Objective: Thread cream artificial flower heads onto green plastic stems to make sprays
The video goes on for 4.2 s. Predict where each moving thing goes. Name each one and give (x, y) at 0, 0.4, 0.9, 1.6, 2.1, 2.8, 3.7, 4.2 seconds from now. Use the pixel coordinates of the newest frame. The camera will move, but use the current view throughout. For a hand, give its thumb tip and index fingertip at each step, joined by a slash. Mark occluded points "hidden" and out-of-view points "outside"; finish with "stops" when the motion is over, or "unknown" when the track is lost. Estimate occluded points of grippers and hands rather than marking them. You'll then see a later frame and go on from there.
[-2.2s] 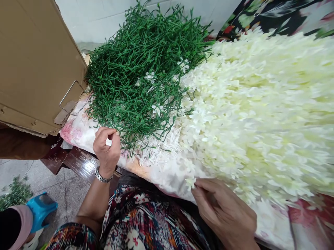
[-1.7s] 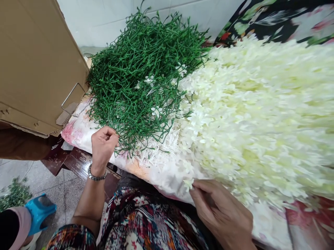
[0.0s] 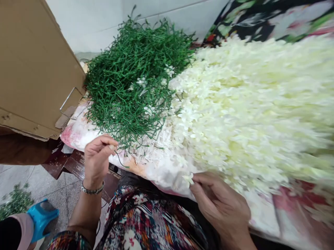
green plastic stem: (120, 160) (182, 175) (187, 175) hidden hidden (191, 190) (187, 182) (185, 181)
cream artificial flower head: (188, 179) (202, 182) (199, 180) (202, 182) (200, 184) (212, 190) (200, 188) (195, 187)
left hand: (113, 146)/(116, 144) (171, 175)/(178, 174) (183, 178)/(194, 174) (182, 200)/(184, 202) (187, 216)/(186, 220) (187, 181)/(188, 186) (186, 181)/(188, 183) (183, 180)/(186, 181)
right hand: (192, 181)/(191, 181) (205, 185)/(206, 185) (204, 183)/(203, 183) (206, 186)/(206, 185) (205, 186)/(205, 185) (216, 194)/(217, 195) (205, 192)/(203, 190) (203, 194)/(200, 191)

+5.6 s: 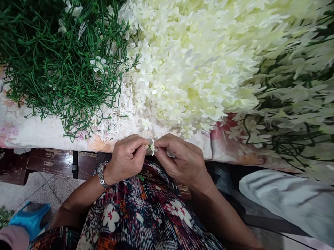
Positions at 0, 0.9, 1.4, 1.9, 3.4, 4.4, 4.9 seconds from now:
green plastic stem: (146, 147) (140, 144) (142, 143) (142, 140) (141, 146) (145, 141) (132, 147)
cream artificial flower head: (152, 147) (147, 146) (148, 144) (147, 141) (147, 149) (150, 142) (140, 139)
left hand: (146, 146)/(150, 150) (142, 144)/(142, 146) (142, 143)/(144, 147) (142, 141)/(145, 146) (140, 147)/(143, 147) (146, 143)/(146, 148) (131, 141)/(131, 138)
right hand: (157, 149)/(156, 150) (155, 151)/(152, 149) (155, 145)/(151, 146) (153, 142)/(151, 143) (154, 151)/(152, 151) (159, 145)/(154, 146) (156, 166)/(152, 154)

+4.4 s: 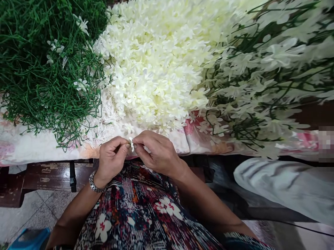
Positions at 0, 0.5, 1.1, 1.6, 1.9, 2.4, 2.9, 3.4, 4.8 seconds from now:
green plastic stem: (128, 144) (114, 149) (126, 156) (111, 143) (112, 140) (111, 144) (106, 150) (111, 155) (97, 155)
cream artificial flower head: (131, 144) (120, 142) (121, 149) (97, 142) (100, 141) (100, 143) (97, 153) (103, 154) (88, 156)
cream artificial flower head: (129, 129) (129, 129) (129, 129) (129, 129) (129, 129) (126, 126) (125, 140) (120, 147) (108, 143)
left hand: (129, 145)/(130, 150) (112, 144)/(113, 142) (134, 159)/(131, 152) (121, 146)/(115, 144) (122, 142)/(116, 146) (121, 144)/(115, 149) (109, 150)/(108, 150) (115, 156)/(117, 154) (97, 156)/(99, 155)
right hand: (138, 146)/(134, 147) (138, 164)/(133, 154) (140, 160)/(133, 157) (131, 145)/(127, 133) (133, 135)/(129, 135) (133, 134)/(132, 136) (133, 142)/(129, 139) (128, 146)/(124, 144) (115, 141)/(112, 139)

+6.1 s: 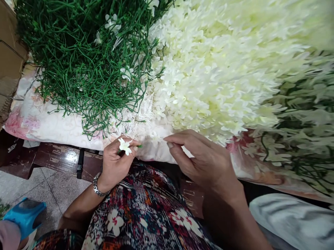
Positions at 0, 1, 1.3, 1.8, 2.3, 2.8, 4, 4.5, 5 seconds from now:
green plastic stem: (136, 146) (139, 148) (140, 148) (147, 152) (138, 156) (141, 150) (144, 155) stops
cream artificial flower head: (125, 146) (146, 145) (147, 145) (154, 149) (143, 153) (129, 144) (132, 155) stops
cream artificial flower head: (158, 141) (155, 139) (156, 139) (157, 142) (158, 146) (151, 152) (153, 153) (152, 154) (151, 155)
left hand: (136, 148)/(142, 147) (149, 150)/(156, 150) (147, 151)/(156, 151) (149, 153)/(153, 158) (149, 156)/(153, 160) (150, 153)/(149, 153) (151, 154)/(152, 153) (149, 156)/(151, 153) (148, 156)/(152, 153)
right hand: (171, 147)/(165, 143) (166, 141)/(162, 143) (165, 142)/(161, 143) (158, 143)/(154, 142) (160, 148)/(160, 150) (159, 154)/(156, 152) (158, 156)/(156, 154) (157, 157)/(155, 155) (156, 156)/(153, 154)

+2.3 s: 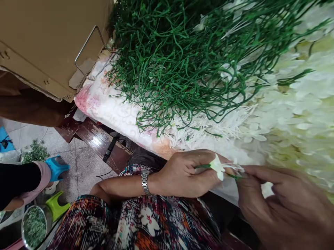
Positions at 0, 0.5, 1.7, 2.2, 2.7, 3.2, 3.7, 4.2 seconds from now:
green plastic stem: (206, 167) (215, 163) (217, 170) (214, 170) (216, 170) (224, 173) (229, 168) (229, 167)
cream artificial flower head: (218, 167) (199, 149) (200, 162) (198, 164) (197, 162) (204, 167) (204, 156) (212, 161)
cream artificial flower head: (237, 167) (226, 171) (233, 173) (230, 174) (227, 173) (231, 177) (237, 176) (244, 181)
left hand: (226, 175)/(233, 181) (230, 172)/(231, 171) (229, 173)/(237, 174) (224, 174)/(236, 173) (221, 173)/(234, 172) (227, 177)/(242, 174) (238, 178)/(242, 175) (243, 179)/(250, 179)
right hand: (239, 171)/(242, 174) (239, 178)/(239, 173) (238, 180)/(241, 177) (236, 180)/(239, 178) (233, 178)/(234, 175) (234, 179)/(237, 177) (240, 181)/(241, 180) (247, 186)/(249, 184)

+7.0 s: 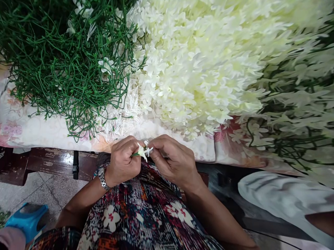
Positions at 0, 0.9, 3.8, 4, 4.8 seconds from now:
green plastic stem: (136, 154) (131, 151) hidden (141, 139) (148, 150)
cream artificial flower head: (141, 152) (137, 148) hidden (133, 136) (135, 155)
cream artificial flower head: (148, 149) (150, 149) (153, 141) (151, 142) (155, 153)
right hand: (153, 150)/(149, 150) (158, 154)/(154, 151) (160, 145)/(153, 141) (166, 147)/(157, 143) (161, 155)/(160, 155)

